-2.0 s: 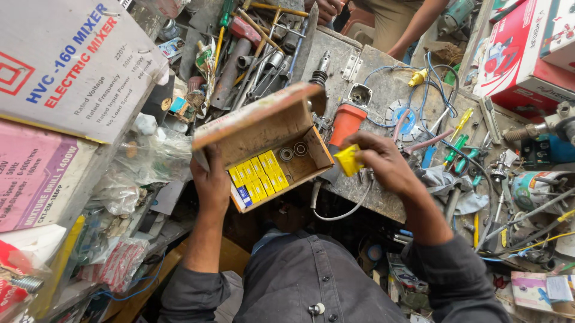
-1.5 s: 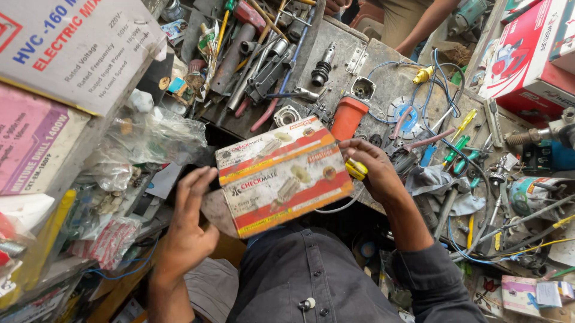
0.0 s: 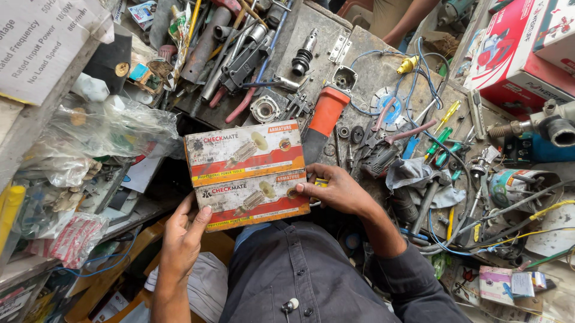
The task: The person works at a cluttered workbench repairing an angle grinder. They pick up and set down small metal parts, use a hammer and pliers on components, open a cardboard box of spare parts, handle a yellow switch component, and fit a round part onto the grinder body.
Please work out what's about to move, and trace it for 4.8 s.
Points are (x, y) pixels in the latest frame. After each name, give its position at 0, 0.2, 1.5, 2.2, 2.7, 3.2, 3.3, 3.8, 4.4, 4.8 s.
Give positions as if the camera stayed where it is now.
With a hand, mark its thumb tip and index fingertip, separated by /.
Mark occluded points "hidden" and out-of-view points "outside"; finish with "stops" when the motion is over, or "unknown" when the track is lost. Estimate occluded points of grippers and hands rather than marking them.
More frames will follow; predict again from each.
Checkmate cardboard spare parts box: (247, 175) (245, 175) (237, 174) (213, 161) (165, 190) (165, 268) (157, 277) (156, 266) stops
small yellow bearing carton: (319, 184) (317, 188) (316, 187) (326, 173) (332, 167) (307, 131) (303, 130) (300, 143) (315, 162) (304, 158)
left hand: (209, 209)/(210, 188) (204, 208)/(207, 188) (204, 207)/(209, 185) (225, 196)/(177, 152) (207, 234)/(160, 196) (185, 275)/(154, 292) (181, 279)/(152, 297) (201, 226)/(186, 218) (312, 182)/(314, 158) (309, 177)/(303, 149)
right hand: (298, 188)/(300, 180) (296, 193)/(297, 187) (299, 192)/(299, 180) (309, 176)/(312, 163) (330, 161)/(326, 147) (306, 133)/(305, 127) (305, 132)/(304, 128) (310, 140)/(304, 136) (320, 169)/(322, 157) (320, 170)/(323, 151)

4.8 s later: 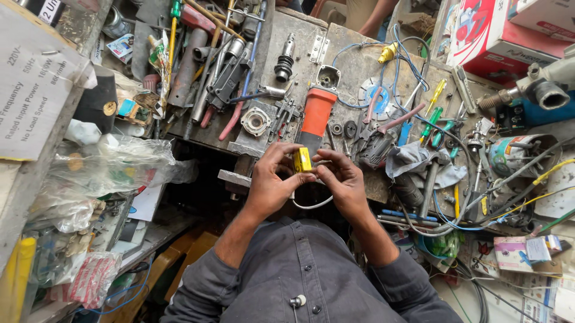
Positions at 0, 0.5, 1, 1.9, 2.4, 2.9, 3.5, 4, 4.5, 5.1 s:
small yellow bearing carton: (303, 161) (318, 162) (314, 163) (316, 175) (316, 181) (316, 182) (354, 168) (327, 187) hidden hidden
new steel ball bearing: hidden hidden hidden hidden hidden hidden hidden (349, 162) (332, 172) (328, 188)
small clear plastic bearing wrapper: hidden hidden hidden hidden hidden hidden hidden (349, 160) (332, 169) (328, 189)
left hand: (311, 178)/(300, 152) (312, 177)/(312, 155) (310, 176)/(311, 153) (312, 196)/(318, 175) (322, 193)/(321, 167) (322, 194)/(323, 171) (347, 184)/(366, 161) (336, 196)/(345, 163) (328, 174)/(327, 173) (323, 173)/(330, 178)
right hand: (320, 169)/(320, 150) (310, 178)/(324, 152) (320, 170)/(321, 155) (318, 192)/(316, 183) (327, 180)/(320, 169) (330, 177)/(325, 173) (351, 159)/(329, 156) (358, 162)/(352, 148) (340, 175)/(336, 167) (340, 188)/(339, 181)

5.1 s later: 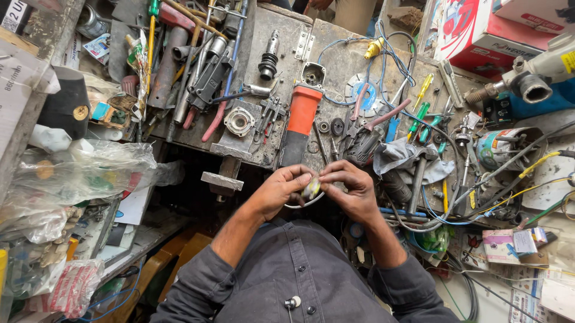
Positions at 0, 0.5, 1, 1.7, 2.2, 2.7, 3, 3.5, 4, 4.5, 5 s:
new steel ball bearing: (312, 188) (310, 180) (309, 176) (300, 172) (307, 152) (236, 120) stops
small clear plastic bearing wrapper: (312, 188) (311, 177) (308, 174) (301, 169) (298, 191) hidden hidden hidden hidden hidden hidden
left hand: (307, 173)/(315, 177) (309, 177)/(309, 176) (303, 164)/(305, 164) (298, 170)/(299, 163) (291, 187)/(290, 168) (247, 132)/(230, 111) (248, 133)/(232, 113) (248, 135)/(234, 115) (247, 131)/(235, 112) (246, 132)/(235, 112) (247, 133)/(228, 106)
right hand: (324, 187)/(322, 180) (316, 182)/(317, 177) (315, 177)/(312, 174) (310, 176)/(305, 164) (314, 151)/(313, 144) (246, 116)/(251, 114) (249, 115)/(252, 115) (244, 117)/(256, 119) (244, 120)/(261, 108) (243, 125)/(258, 111) (254, 118)/(267, 109)

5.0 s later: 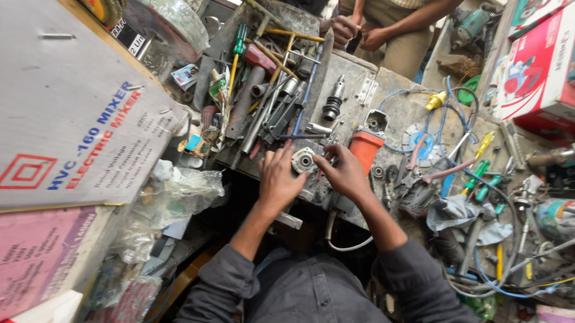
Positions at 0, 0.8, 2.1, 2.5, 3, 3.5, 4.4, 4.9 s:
claw hammer: (470, 246) (470, 246) (473, 230) (473, 227) (484, 228) (495, 235) (339, 171) (340, 163)
short steel socket punch: hidden hidden hidden (294, 68) (300, 113) (307, 156) stops
left hand: (308, 174)/(293, 145) (297, 81)/(294, 83) (300, 85)/(299, 75) (302, 73)/(298, 61) (309, 163)/(317, 145) (307, 163)/(311, 146) (314, 167)/(309, 149) (311, 167)/(308, 150)
right hand: (315, 159)/(326, 150) (455, 260)/(452, 258) (458, 227)/(476, 231) (457, 223)/(477, 226) (472, 222)/(475, 226) (481, 240)/(484, 227) (341, 181)/(339, 161) (341, 173)/(340, 161)

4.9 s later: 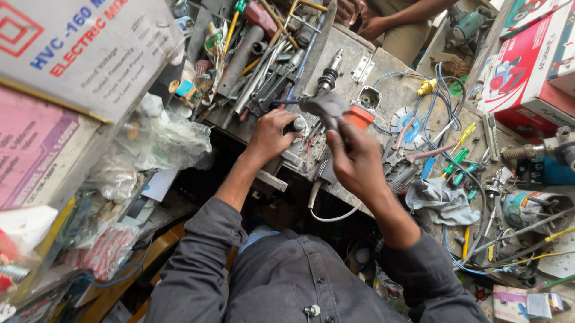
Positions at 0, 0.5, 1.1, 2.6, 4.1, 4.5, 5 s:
claw hammer: (332, 124) (360, 121) (351, 131) (323, 123) (395, 109) (401, 117) (356, 122)
right hand: (332, 134)/(331, 124) (352, 129)/(351, 126) (349, 140)/(347, 122) (326, 132)/(326, 118) (375, 121)/(367, 109) (380, 130)/(376, 126) (346, 126)/(341, 121)

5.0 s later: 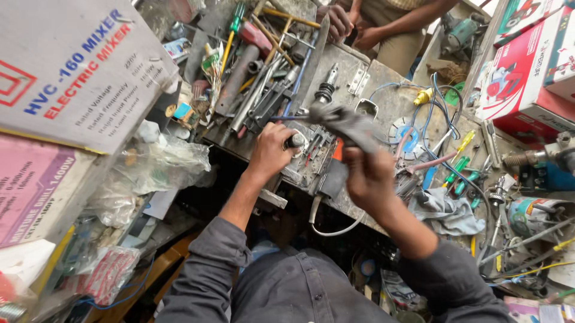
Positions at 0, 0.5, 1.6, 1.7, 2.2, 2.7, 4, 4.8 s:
claw hammer: (352, 139) (366, 143) (349, 149) (380, 161) (461, 214) (444, 219) (446, 229) (446, 229)
short steel socket punch: (296, 141) (296, 139) (293, 141) (291, 140) (306, 133) (327, 143) hidden hidden
left hand: (298, 150)/(295, 135) (301, 159)/(301, 126) (299, 152)/(296, 134) (299, 151)/(295, 133) (317, 139)/(316, 139) (333, 153)/(331, 151) (304, 91)/(296, 70) (300, 155)/(290, 137)
right hand: (343, 143)/(338, 138) (369, 155)/(367, 131) (357, 163)/(351, 151) (383, 171)/(377, 156) (452, 221)/(469, 208) (439, 226)/(452, 212) (369, 198)/(371, 192) (356, 184)/(362, 184)

